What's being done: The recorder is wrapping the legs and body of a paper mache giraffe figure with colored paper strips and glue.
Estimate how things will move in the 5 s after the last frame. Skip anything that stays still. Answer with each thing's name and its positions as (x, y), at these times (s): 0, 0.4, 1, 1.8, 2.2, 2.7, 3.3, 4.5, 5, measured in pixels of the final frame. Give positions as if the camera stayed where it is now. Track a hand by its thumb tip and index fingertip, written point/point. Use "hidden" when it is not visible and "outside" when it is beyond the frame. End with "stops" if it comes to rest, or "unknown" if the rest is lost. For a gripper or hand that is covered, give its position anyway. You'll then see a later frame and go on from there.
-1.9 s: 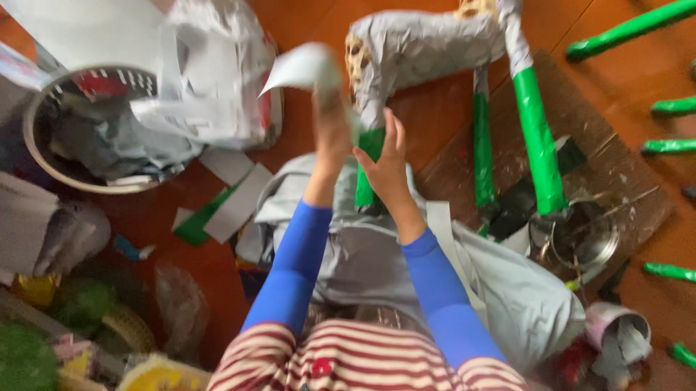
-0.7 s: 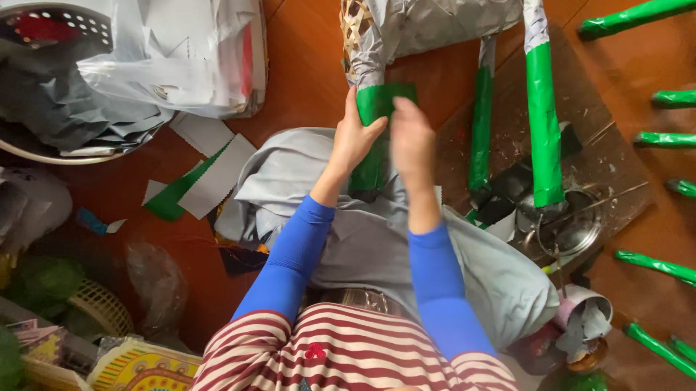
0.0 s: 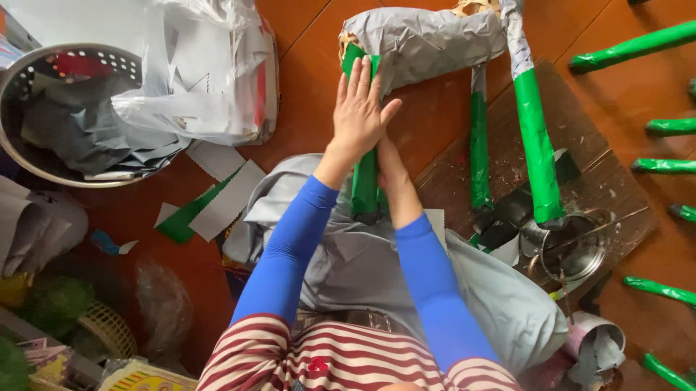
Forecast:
paper mache giraffe with green legs: (433, 52) (438, 48) (441, 48) (443, 77) (403, 45) (413, 65) (420, 139) stops
green paper strip with white back: (359, 63) (365, 72) (360, 97) hidden hidden hidden hidden hidden hidden
green paper strip with white back: (436, 225) (436, 225) (436, 225) hidden hidden hidden (439, 279) (413, 246) (424, 237)
left hand: (397, 100)/(376, 66) (359, 80)/(367, 46) (367, 69)/(371, 37) (339, 149)/(320, 84) (320, 151)/(295, 97) (307, 150)/(289, 103) (372, 225)/(376, 223) (385, 177)/(363, 141) (384, 226)/(392, 201)
right hand: (378, 120)/(359, 114) (380, 136)/(362, 146) (380, 136)/(365, 141) (438, 161)/(402, 143) (381, 153)/(386, 118) (396, 164)/(397, 121) (456, 295)/(470, 288) (444, 298)/(441, 285) (440, 284)/(438, 281)

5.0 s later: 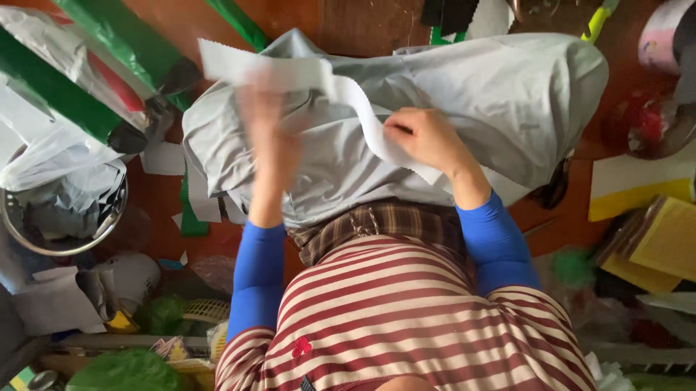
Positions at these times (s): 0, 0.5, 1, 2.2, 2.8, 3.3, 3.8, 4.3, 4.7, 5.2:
green paper strip with white back: (348, 96) (394, 158) (416, 74) (378, 14) (390, 0) outside outside (373, 11) (376, 12) (383, 21)
green paper strip with white back: hidden hidden (319, 131) outside stops
thin glue stick: hidden outside outside outside outside outside outside (409, 92) (423, 70) outside
left hand: (302, 121)/(274, 94) (371, 146)/(369, 135) (320, 133)/(321, 131) (386, 43)/(385, 34) (384, 49)/(374, 25) (377, 50)/(376, 29) (376, 60)/(383, 52) (365, 48)/(380, 44) (365, 53)/(378, 50) (369, 95)/(383, 94)
right hand: (387, 131)/(387, 129) (377, 136)/(378, 136) (410, 63)/(411, 63) outside (527, 34)/(532, 25) outside outside (421, 125)/(411, 106) (442, 121)/(433, 93) outside

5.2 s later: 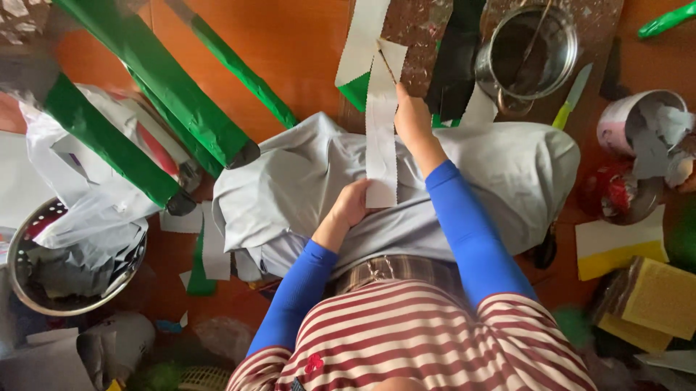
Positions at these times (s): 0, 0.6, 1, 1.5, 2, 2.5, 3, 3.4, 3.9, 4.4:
paper mache giraffe with green legs: (147, 60) (147, 60) (147, 60) (147, 60) (147, 60) (147, 60) (84, 49) (98, 53) (111, 57) (115, 63)
green paper strip with white back: (382, 125) (374, 144) (342, 164) (213, 297) (77, 138) (7, 120) (17, 130) (43, 126) (1, 120) outside
thin glue stick: (388, 67) (486, 113) hidden hidden hidden hidden hidden hidden hidden hidden
left hand: (369, 180)/(381, 179) (371, 191)/(376, 181) (353, 168)/(350, 133) (151, 293)/(138, 277) (122, 179)/(118, 171) outside (34, 138)/(33, 147) (79, 140)/(61, 123) (77, 135)/(61, 120) outside
right hand: (405, 104)/(399, 86) (505, 116)/(506, 111) (377, 182)/(372, 154) (330, 263)/(329, 257) (17, 88)/(23, 90) (27, 3)/(17, 5) (44, 71)/(35, 71) (72, 63)/(72, 64) outside (46, 99)/(39, 88)

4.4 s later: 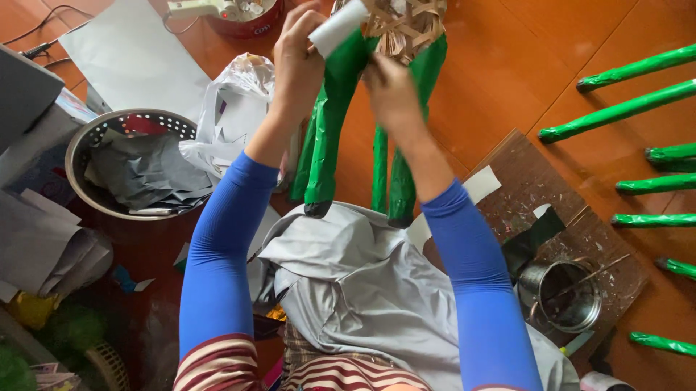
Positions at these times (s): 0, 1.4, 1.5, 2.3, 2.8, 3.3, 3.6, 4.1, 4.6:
paper mache giraffe with green legs: (370, 65) (360, 54) (361, 54) (362, 52) (379, 74) (471, 191) (529, 221) stops
green paper strip with white back: (476, 187) (476, 187) (476, 187) (476, 187) (476, 187) (476, 187) (476, 187) (510, 250) (506, 258)
left hand: (325, 37)/(324, 25) outside outside (317, 19)/outside (347, 148)/(314, 97) (297, 182)/(316, 162) (408, 265)/(411, 258) (453, 269)/(462, 240) (456, 270)/(461, 266)
right hand: (367, 61)/(366, 51) (354, 49)/(346, 51) (354, 50)/(346, 52) (359, 44)/(352, 46) (387, 99)/(396, 61) (451, 288)/(459, 272) (489, 323)/(491, 310) outside (542, 360)/(545, 348)

